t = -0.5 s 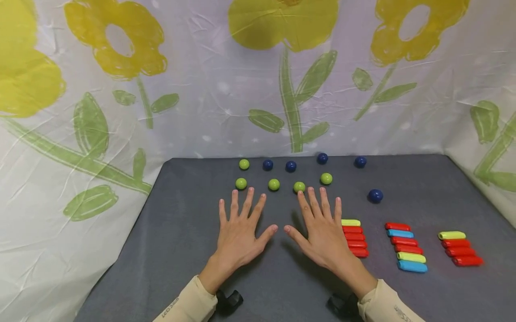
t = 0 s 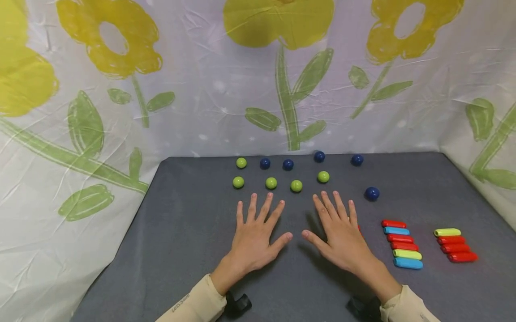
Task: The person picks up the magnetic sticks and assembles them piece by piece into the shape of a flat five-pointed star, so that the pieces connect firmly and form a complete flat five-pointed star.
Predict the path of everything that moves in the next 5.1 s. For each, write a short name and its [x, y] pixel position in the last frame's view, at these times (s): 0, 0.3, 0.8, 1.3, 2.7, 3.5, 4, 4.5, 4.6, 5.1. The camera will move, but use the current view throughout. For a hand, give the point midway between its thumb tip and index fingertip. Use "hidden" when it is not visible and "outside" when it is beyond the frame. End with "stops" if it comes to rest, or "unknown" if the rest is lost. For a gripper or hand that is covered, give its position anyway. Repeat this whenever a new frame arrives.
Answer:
red magnetic stick: [353, 250] [353, 250] [353, 250] [349, 250] [272, 234] [263, 224] stops
green magnetic ball: [297, 186] [297, 186] [297, 186] [297, 186] [297, 186] [297, 186] [294, 189] [286, 211] [284, 215] [283, 219]
left hand: [280, 216] [296, 223] [322, 241] [331, 248] [269, 235] [259, 225] stops

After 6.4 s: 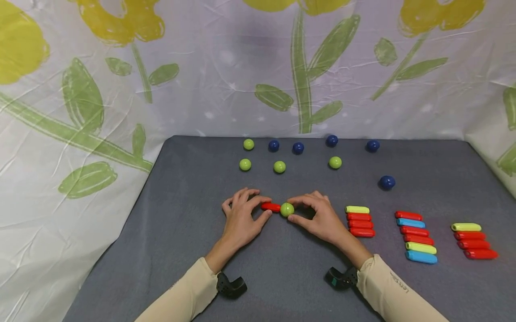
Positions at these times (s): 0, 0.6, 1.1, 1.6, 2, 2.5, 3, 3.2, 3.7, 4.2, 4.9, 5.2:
red magnetic stick: [271, 207] [270, 205] [269, 204] [272, 207] [268, 203] [270, 201] [272, 199] [273, 199] [270, 195] [270, 196] [269, 197] [265, 200]
green magnetic ball: [287, 210] [283, 213] [283, 213] [283, 213] [282, 214] [283, 214] [280, 215] [280, 214] [273, 211] [273, 211] [271, 213] [267, 216]
yellow-green magnetic stick: [357, 209] [356, 209] [355, 209] [339, 202] [317, 211] [304, 214] [298, 216] [297, 216] [290, 215] [290, 216] [287, 218] [284, 219]
dark blue magnetic ball: [386, 182] [386, 182] [386, 182] [386, 182] [386, 182] [386, 182] [386, 182] [386, 182] [386, 182] [386, 182] [387, 183] [372, 185]
left hand: [265, 205] [263, 202] [263, 201] [275, 211] [276, 213] [277, 215] [276, 213] [276, 212] [268, 209] [274, 212] [275, 213] [274, 218]
right hand: [281, 211] [316, 202] [345, 208] [329, 201] [308, 209] [293, 216] [287, 217] [286, 217] [288, 214] [334, 182] [375, 177] [361, 181]

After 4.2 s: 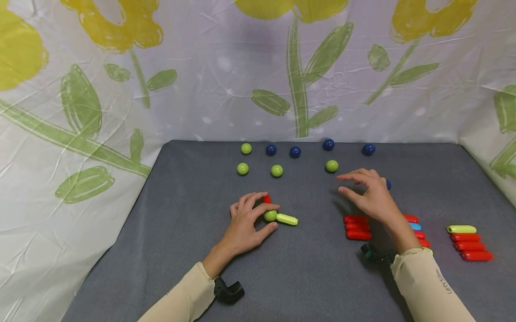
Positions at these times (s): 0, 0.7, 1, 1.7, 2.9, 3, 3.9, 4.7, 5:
red magnetic stick: [267, 199] [267, 200] [262, 204] [259, 205] [264, 217] [261, 217] [273, 229] [286, 242] [291, 261]
green magnetic ball: [270, 215] [268, 216] [265, 219] [263, 219] [276, 219] [276, 219] [290, 226] [302, 227] [304, 242]
yellow-green magnetic stick: [287, 219] [285, 222] [282, 222] [280, 220] [286, 207] [285, 207] [293, 209] [293, 212] [294, 227]
dark blue magnetic ball: [387, 184] [383, 185] [367, 188] [313, 206] [295, 195] [293, 195] [296, 195] [287, 199] [287, 213]
left hand: [272, 215] [272, 217] [271, 222] [271, 220] [266, 215] [260, 215] [273, 229] [274, 228] [277, 214]
right hand: [330, 184] [371, 180] [357, 184] [304, 204] [296, 197] [295, 197] [287, 201] [284, 210] [283, 226]

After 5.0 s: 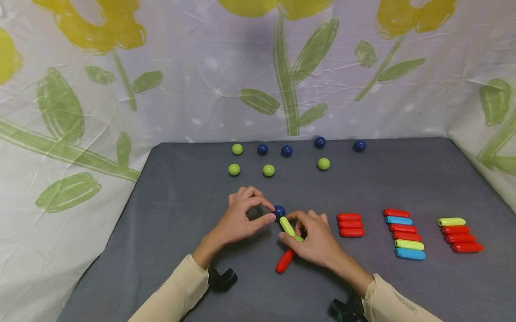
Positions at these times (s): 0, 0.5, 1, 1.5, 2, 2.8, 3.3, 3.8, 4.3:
red magnetic stick: [285, 261] [306, 298] [312, 305] [312, 304] [311, 304] [290, 264] [288, 253] [288, 253] [276, 256]
green magnetic ball: [298, 241] [305, 274] [307, 285] [307, 284] [307, 283] [298, 246] [298, 238] [298, 238] [293, 245]
yellow-green magnetic stick: [287, 227] [286, 260] [285, 277] [285, 277] [285, 276] [286, 228] [288, 219] [289, 219] [289, 227]
dark blue magnetic ball: [278, 213] [269, 253] [266, 273] [266, 272] [266, 271] [276, 216] [281, 207] [282, 206] [285, 210]
red magnetic stick: [349, 217] [349, 217] [349, 217] [346, 217] [327, 214] [261, 207] [264, 205] [266, 204] [271, 203]
left hand: [269, 214] [293, 212] [327, 215] [337, 218] [315, 214] [253, 210] [256, 206] [258, 203] [261, 201]
right hand: [276, 227] [277, 261] [276, 277] [277, 276] [277, 275] [278, 229] [281, 219] stops

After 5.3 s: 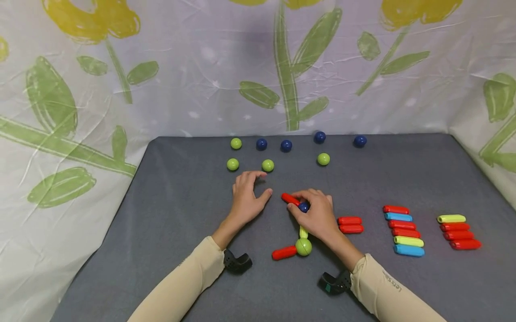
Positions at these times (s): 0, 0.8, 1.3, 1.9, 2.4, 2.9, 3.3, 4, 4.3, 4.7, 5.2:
red magnetic stick: [284, 253] [284, 252] [284, 252] [287, 256] [285, 253] [280, 239] [279, 238] [270, 229] [270, 228] [270, 228] [267, 216]
green magnetic ball: [303, 247] [303, 246] [303, 246] [306, 248] [304, 246] [299, 240] [298, 239] [286, 235] [286, 235] [286, 235] [282, 226]
yellow-green magnetic stick: [303, 230] [303, 230] [303, 230] [304, 231] [304, 230] [304, 226] [303, 226] [297, 223] [298, 223] [297, 223] [296, 216]
red magnetic stick: [290, 199] [291, 200] [290, 199] [288, 202] [289, 200] [301, 194] [301, 194] [300, 195] [300, 195] [300, 195] [302, 187]
green magnetic ball: [268, 165] [270, 169] [273, 188] [272, 194] [275, 191] [290, 183] [290, 182] [291, 184] [291, 184] [291, 183] [298, 179]
left hand: [264, 182] [265, 169] [268, 188] [267, 194] [267, 193] [268, 210] [268, 238] [261, 227] [261, 226] [262, 226] [260, 214]
right hand: [282, 200] [283, 199] [282, 199] [280, 202] [282, 200] [291, 193] [291, 193] [290, 194] [290, 194] [290, 194] [279, 200]

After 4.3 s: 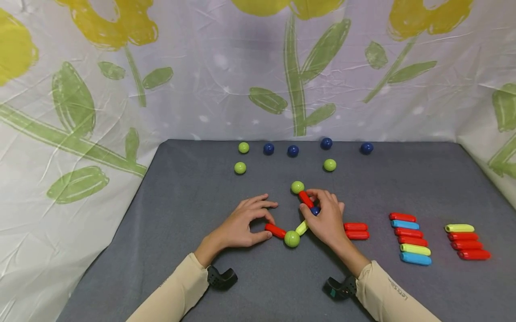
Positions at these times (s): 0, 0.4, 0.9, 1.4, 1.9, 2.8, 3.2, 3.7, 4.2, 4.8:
red magnetic stick: [276, 231] [276, 231] [273, 219] [275, 219] [277, 219] [279, 222] [279, 221] [279, 220] [277, 219] [284, 233]
green magnetic ball: [292, 239] [292, 239] [288, 229] [288, 228] [292, 226] [295, 227] [296, 227] [296, 227] [295, 226] [302, 239]
green magnetic ball: [240, 168] [240, 168] [240, 168] [240, 168] [240, 168] [241, 169] [250, 184] [259, 210] [262, 212] [266, 227]
left hand: [267, 229] [268, 229] [266, 217] [264, 214] [243, 195] [236, 169] [244, 185] [254, 210] [258, 214] [261, 230]
right hand: [296, 198] [296, 198] [285, 203] [273, 226] [275, 223] [277, 224] [278, 223] [278, 222] [279, 214] [294, 198]

